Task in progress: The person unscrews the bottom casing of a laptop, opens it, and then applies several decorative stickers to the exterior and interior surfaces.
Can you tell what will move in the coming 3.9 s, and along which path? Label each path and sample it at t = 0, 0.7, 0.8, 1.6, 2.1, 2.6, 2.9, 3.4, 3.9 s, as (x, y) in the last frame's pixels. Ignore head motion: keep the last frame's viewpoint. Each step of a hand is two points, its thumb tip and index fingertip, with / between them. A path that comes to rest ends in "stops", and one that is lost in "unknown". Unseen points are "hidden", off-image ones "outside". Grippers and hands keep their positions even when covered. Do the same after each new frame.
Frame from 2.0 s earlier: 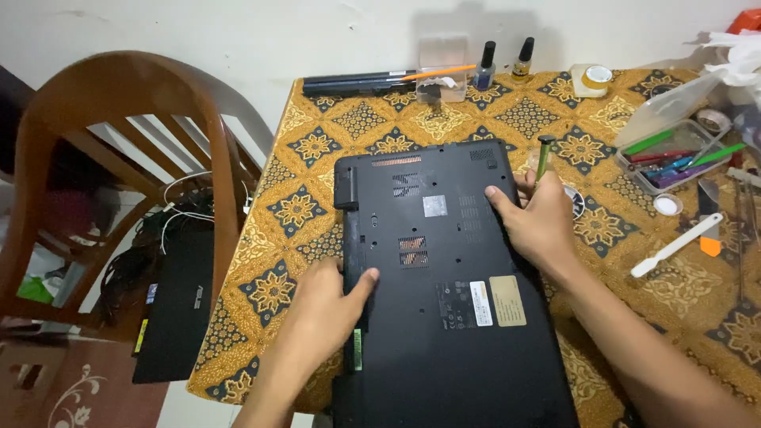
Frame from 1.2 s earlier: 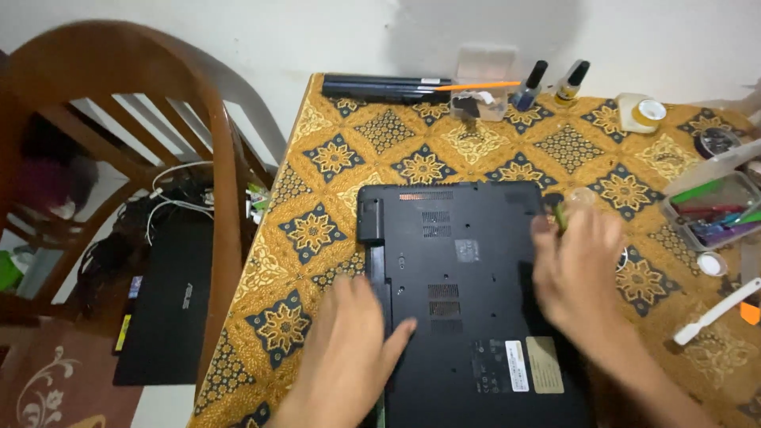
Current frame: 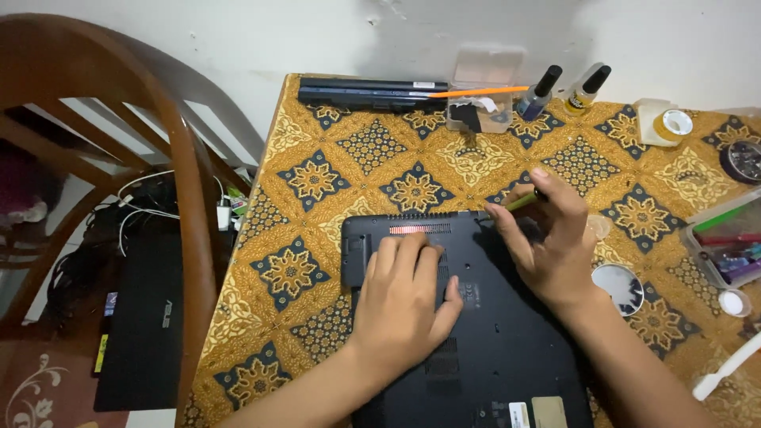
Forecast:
green precision screwdriver: (518, 203) (490, 206) (492, 204) (499, 204) (503, 198) (500, 199) (506, 193) (497, 202) (503, 199)
left hand: (454, 282)/(438, 256) (450, 279)/(428, 279) (451, 279)/(428, 279) (452, 281)/(429, 279) (452, 281)/(427, 280) (446, 284)/(429, 251) (447, 284)/(430, 247) stops
right hand: (495, 213)/(534, 177) (472, 211)/(496, 182) (475, 213)/(505, 180) (484, 219)/(509, 176) (494, 213)/(519, 171) (491, 216)/(511, 168) (494, 208)/(519, 153) (486, 217)/(502, 174) (491, 207)/(516, 159)

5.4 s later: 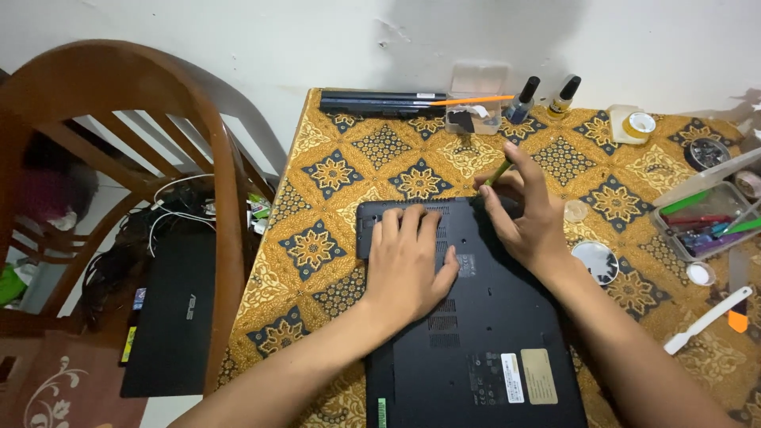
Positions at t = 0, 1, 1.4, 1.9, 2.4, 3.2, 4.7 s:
green precision screwdriver: (493, 178) (483, 192) (654, 217) (605, 216) (472, 215) (613, 179) (526, 199)
small round white dish of screws: (593, 263) (593, 263) (594, 262) (561, 252) (443, 257) (443, 278) (443, 278)
left hand: (448, 251)/(435, 216) (443, 235)/(442, 228) (446, 235)/(444, 229) (445, 234)/(448, 227) (435, 268)/(437, 254) (401, 225)/(394, 211) (350, 202)/(368, 197)
right hand: (488, 187)/(511, 142) (472, 205)/(515, 148) (596, 273)/(604, 206) (549, 280)/(565, 228) (447, 285)/(446, 225) (619, 177)/(672, 159) (519, 206)/(554, 171)

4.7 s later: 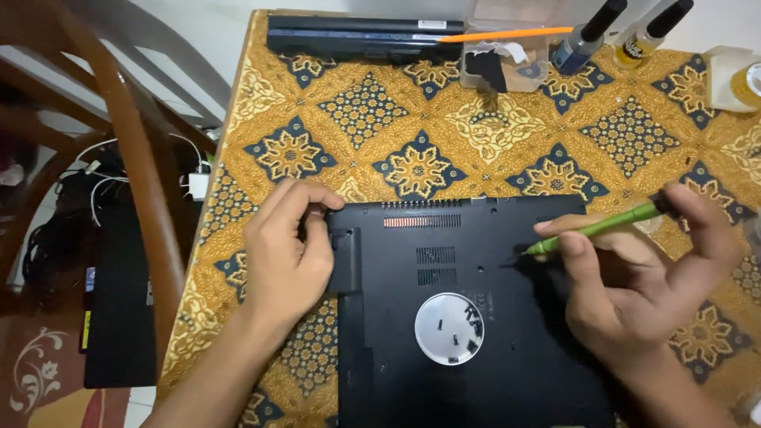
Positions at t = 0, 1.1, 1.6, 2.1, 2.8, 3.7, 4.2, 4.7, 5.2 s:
green precision screwdriver: (589, 229) (538, 263) (359, 182) (349, 183) (339, 219) (343, 220) (342, 214) (345, 210) (343, 218)
left hand: (310, 214)/(337, 207) (309, 216)/(336, 207) (300, 217)/(326, 209) (306, 215)/(329, 210) (314, 214)/(329, 217) (315, 213)/(329, 216) (314, 215)/(325, 219) (311, 215)/(324, 220) (314, 213)/(328, 215)
right hand: (573, 237)/(648, 191) (517, 275)/(582, 264) (356, 202)/(350, 135) (349, 196)/(329, 130) (336, 220)/(298, 188) (342, 224)/(305, 182) (351, 221)/(308, 178) (358, 220)/(319, 169) (343, 223)/(310, 179)

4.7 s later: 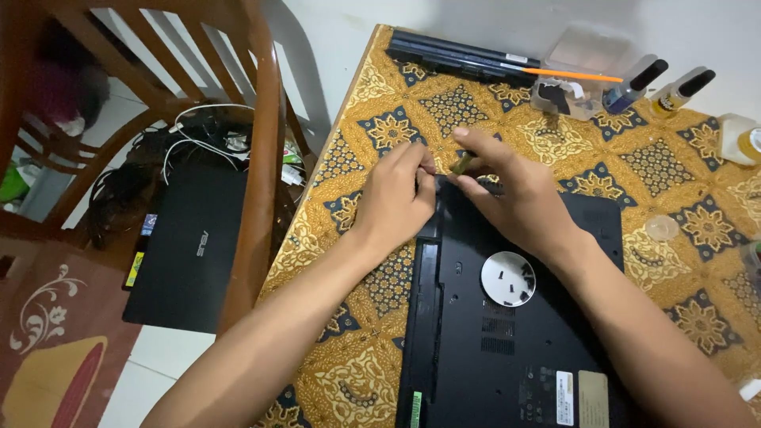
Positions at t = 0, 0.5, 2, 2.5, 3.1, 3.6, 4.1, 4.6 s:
green precision screwdriver: (460, 164) (463, 167) (484, 159) (481, 171) (475, 172) (480, 168) (481, 157) (484, 148)
right hand: (460, 178)/(459, 127) (455, 175)/(455, 130) (463, 166)/(475, 117) (472, 170)/(469, 125) (470, 175)/(463, 138) (470, 171)/(466, 123) (465, 170)/(478, 114) (479, 159)/(483, 104)

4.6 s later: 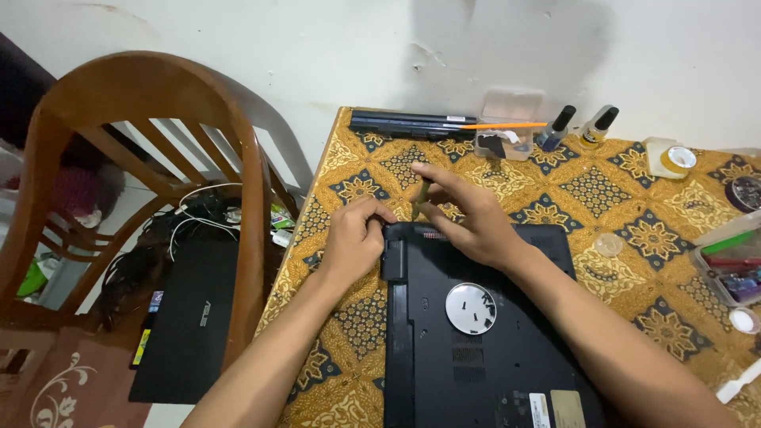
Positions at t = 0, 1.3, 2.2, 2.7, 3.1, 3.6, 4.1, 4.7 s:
green precision screwdriver: (421, 197) (418, 197) (418, 197) (418, 197) (428, 190) (436, 187) (505, 189) (466, 186)
left hand: (373, 218)/(395, 222) (352, 220)/(376, 225) (363, 224)/(388, 229) (364, 224)/(388, 229) (365, 222)/(390, 229) (414, 235)/(408, 220) (458, 287)/(457, 279) (347, 212)/(362, 205)
right hand: (421, 206)/(411, 164) (419, 211)/(412, 161) (418, 214)/(411, 165) (422, 210)/(411, 166) (427, 203)/(431, 151) (434, 197)/(451, 142) (500, 192)/(540, 139) (455, 196)/(482, 139)

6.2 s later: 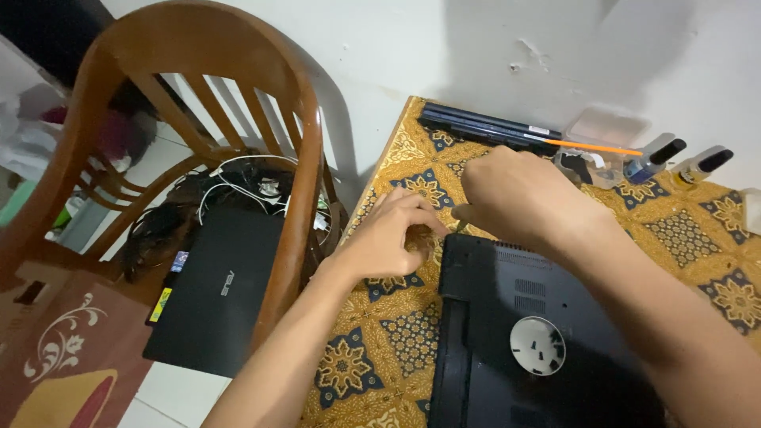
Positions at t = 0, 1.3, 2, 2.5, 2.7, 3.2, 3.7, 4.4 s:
green precision screwdriver: (463, 222) hidden (466, 214) (484, 219) (479, 214) (470, 210) (464, 207) (472, 211)
left hand: (427, 254)/(440, 236) (443, 265)/(443, 240) (449, 250)/(442, 239) (447, 246)/(443, 239) (445, 245)/(442, 239) (449, 245)/(447, 233) stops
right hand: (465, 210)/(488, 214) (462, 212)/(472, 222) (470, 223)/(458, 182) (471, 222)/(498, 201) (470, 223)/(496, 189) (466, 229)/(482, 179) (464, 222)/(465, 174) (470, 231)/(478, 171)

